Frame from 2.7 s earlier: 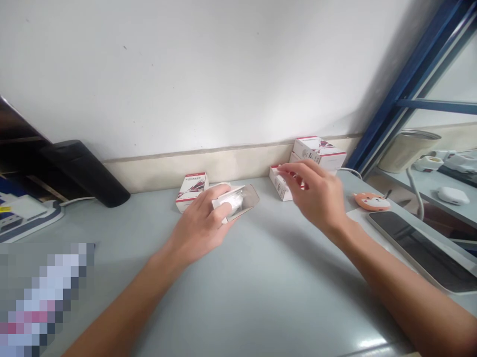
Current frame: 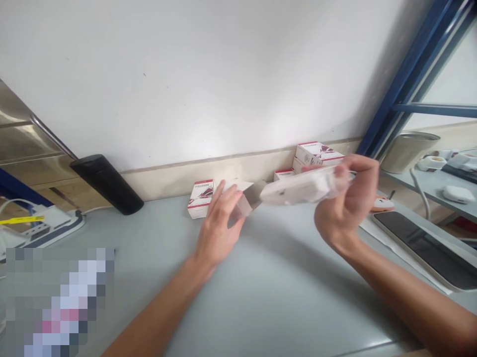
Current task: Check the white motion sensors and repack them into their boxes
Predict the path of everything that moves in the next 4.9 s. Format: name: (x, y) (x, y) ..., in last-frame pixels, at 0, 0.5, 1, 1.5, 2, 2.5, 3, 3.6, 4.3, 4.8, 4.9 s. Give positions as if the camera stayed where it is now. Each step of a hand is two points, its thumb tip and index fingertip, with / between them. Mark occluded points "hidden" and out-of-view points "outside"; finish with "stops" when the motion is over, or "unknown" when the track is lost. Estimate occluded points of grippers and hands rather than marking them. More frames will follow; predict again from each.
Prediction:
white and red detector box: (242, 201) (235, 201) (242, 204) (250, 212) (249, 190) stops
white motion sensor: (300, 188) (279, 209) (272, 207) (269, 208) (273, 207) (269, 218) (252, 220) (255, 223) (275, 234) (271, 234) (268, 230)
clear plastic bag: (307, 187) (278, 207) (271, 205) (267, 205) (273, 205) (293, 183) (257, 190) stops
left hand: (243, 212)/(243, 191) (245, 211)/(208, 178) (234, 200)/(230, 186) (249, 224)/(248, 206) (259, 213)/(259, 204) (258, 216)/(268, 213) (245, 207)/(259, 203) (247, 211)/(262, 207) (261, 228)/(280, 224) (260, 227)/(274, 223) (256, 225)/(270, 218)
right hand: (337, 170)/(330, 168) (286, 186)/(289, 190) (264, 203)/(275, 185) (260, 211)/(265, 188) (280, 181)/(282, 184) (298, 172)/(300, 169) (237, 167)/(244, 166) (269, 190)/(266, 209) (382, 125)/(367, 144) (354, 138)/(334, 161) (333, 148)/(317, 169)

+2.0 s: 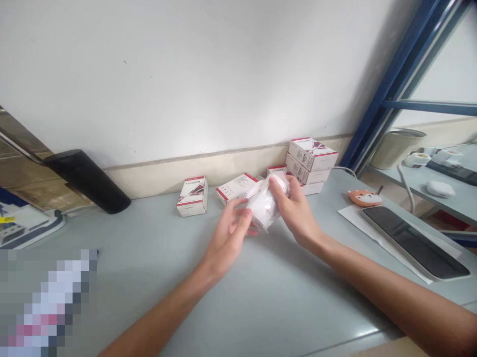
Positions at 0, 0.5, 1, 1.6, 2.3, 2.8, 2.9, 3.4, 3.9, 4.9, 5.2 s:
white motion sensor: (264, 204) (260, 216) (243, 218) (246, 221) (265, 232) (262, 232) (259, 228) (244, 221) (222, 206) (232, 213) (231, 209)
clear plastic bag: (265, 202) (285, 180) (250, 187) (250, 184) (250, 184) (250, 184) (250, 184) (250, 184) (246, 181) (268, 181) (264, 179)
left hand: (250, 211)/(251, 202) (249, 213)/(260, 211) (236, 205)/(250, 201) (238, 209)/(254, 204) (252, 226)/(271, 222) (250, 225)/(265, 220) (247, 223)/(262, 215) (226, 202)/(250, 204) (215, 198)/(229, 194) (225, 205)/(238, 201) (223, 202)/(236, 201)
right hand: (271, 178)/(273, 181) (288, 168)/(291, 165) (228, 164)/(236, 163) (260, 188)/(258, 206) (372, 121)/(357, 141) (344, 134)/(325, 158) (324, 144)/(309, 165) (263, 194)/(252, 206) (243, 176)/(244, 168) (284, 175)/(282, 172) (283, 189)/(275, 168)

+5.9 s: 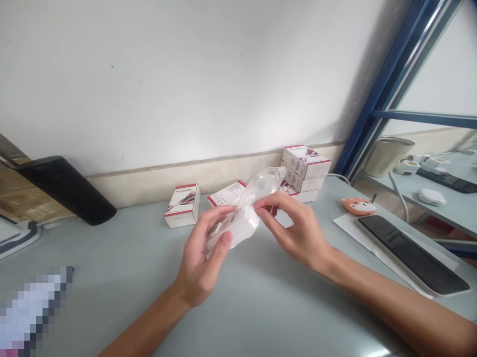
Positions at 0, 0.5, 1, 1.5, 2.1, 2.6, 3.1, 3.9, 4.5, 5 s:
white motion sensor: (236, 228) (234, 225) (237, 229) (242, 217) (239, 220) (227, 214) (228, 216) (238, 232) (238, 210) (244, 233)
clear plastic bag: (256, 196) (254, 197) (244, 196) (239, 202) (240, 213) (226, 214) (230, 216) (235, 235) (236, 209) (243, 230)
left hand: (229, 232)/(231, 210) (231, 219)/(235, 208) (226, 215)/(241, 209) (236, 232)/(238, 211) (242, 234)/(240, 211) (217, 206)/(228, 201) (224, 213)/(213, 195) (232, 218)/(234, 220) (226, 214)/(228, 226) unknown
right hand: (260, 213)/(255, 213) (259, 233)/(248, 232) (251, 216)/(249, 211) (251, 228)/(245, 218) (244, 245)/(243, 225) (251, 217)/(251, 207) (253, 215)/(256, 212) (259, 212)/(265, 221) (263, 205)/(266, 216) (245, 259)/(240, 198)

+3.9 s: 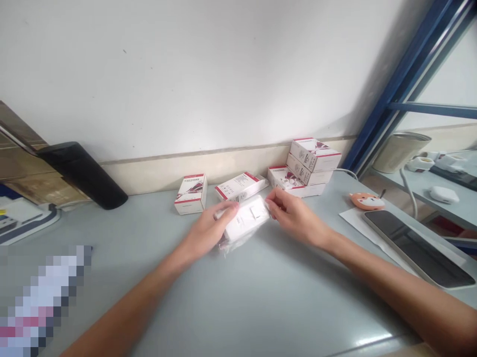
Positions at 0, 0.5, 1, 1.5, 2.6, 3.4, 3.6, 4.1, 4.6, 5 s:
white and red detector box: (240, 187) (240, 187) (240, 187) (245, 182) (246, 213) (254, 230) (252, 228) (254, 230) (255, 230) (260, 232)
white motion sensor: (244, 219) (246, 198) (251, 220) (297, 163) (253, 207) hidden hidden hidden hidden hidden
clear plastic bag: (242, 222) (244, 197) (251, 217) (297, 163) (253, 206) hidden hidden hidden hidden hidden
right hand: (266, 202)/(272, 210) (271, 194)/(273, 205) (251, 245)/(249, 186) (278, 182)/(307, 145) (260, 228)/(250, 201) (272, 211)/(274, 201) (272, 213)/(273, 212) (274, 216)/(275, 217) (277, 212)/(273, 213) (278, 199)/(274, 200)

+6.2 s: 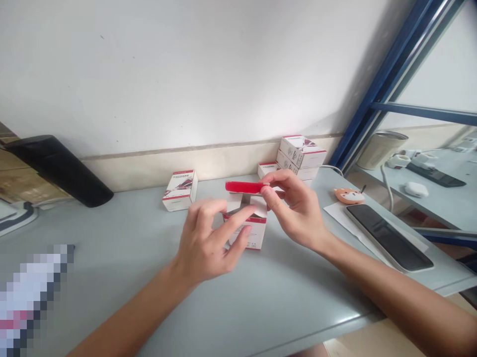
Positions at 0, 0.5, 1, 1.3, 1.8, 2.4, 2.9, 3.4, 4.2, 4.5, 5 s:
small white mounting bracket: hidden hidden hidden hidden hidden hidden (274, 178) (279, 188) (247, 208) (245, 205) (249, 207)
left hand: (241, 223)/(254, 211) (235, 223)/(257, 208) (220, 214)/(227, 196) (230, 213)/(234, 193) (230, 214)/(238, 199) (235, 218)/(236, 194) (234, 221)/(247, 205) (235, 221)/(223, 210) (235, 226)/(242, 207) (235, 225)/(244, 211) (241, 222)/(245, 218)
right hand: (263, 191)/(261, 188) (260, 194)/(259, 192) (261, 199)/(258, 200) (261, 201)/(260, 203) (262, 201)/(261, 205) (262, 198)/(260, 199) (272, 182)/(269, 177) (272, 199)/(272, 186) (253, 209)/(244, 210) (260, 206)/(246, 209) (282, 183)/(279, 179)

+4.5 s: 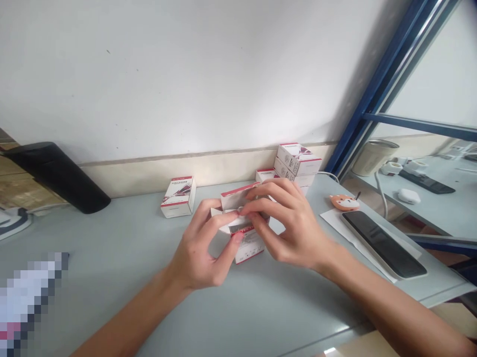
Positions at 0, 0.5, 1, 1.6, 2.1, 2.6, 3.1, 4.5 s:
white and red detector box: (245, 228) (250, 231) (237, 222) (233, 224) (235, 226) (230, 214) (235, 226) (223, 201)
small white mounting bracket: (243, 213) (247, 215) (240, 212) (238, 214) (240, 218) (228, 208) (235, 207) hidden
small packet of screws: hidden (275, 185) (277, 175) (251, 200) (248, 206) (241, 205) hidden hidden
left hand: (233, 233)/(242, 219) (239, 230)/(244, 226) (235, 227)/(233, 222) (240, 230)/(234, 203) (243, 233)/(234, 204) (230, 222)/(213, 193) (223, 217)/(236, 205) (193, 199)/(196, 198)
right hand: (258, 214)/(244, 217) (279, 190)/(277, 185) (286, 179)/(277, 172) (265, 208)/(246, 199) (267, 213)/(240, 200) (259, 206)/(250, 187) (246, 222)/(253, 201) (234, 229)/(235, 197)

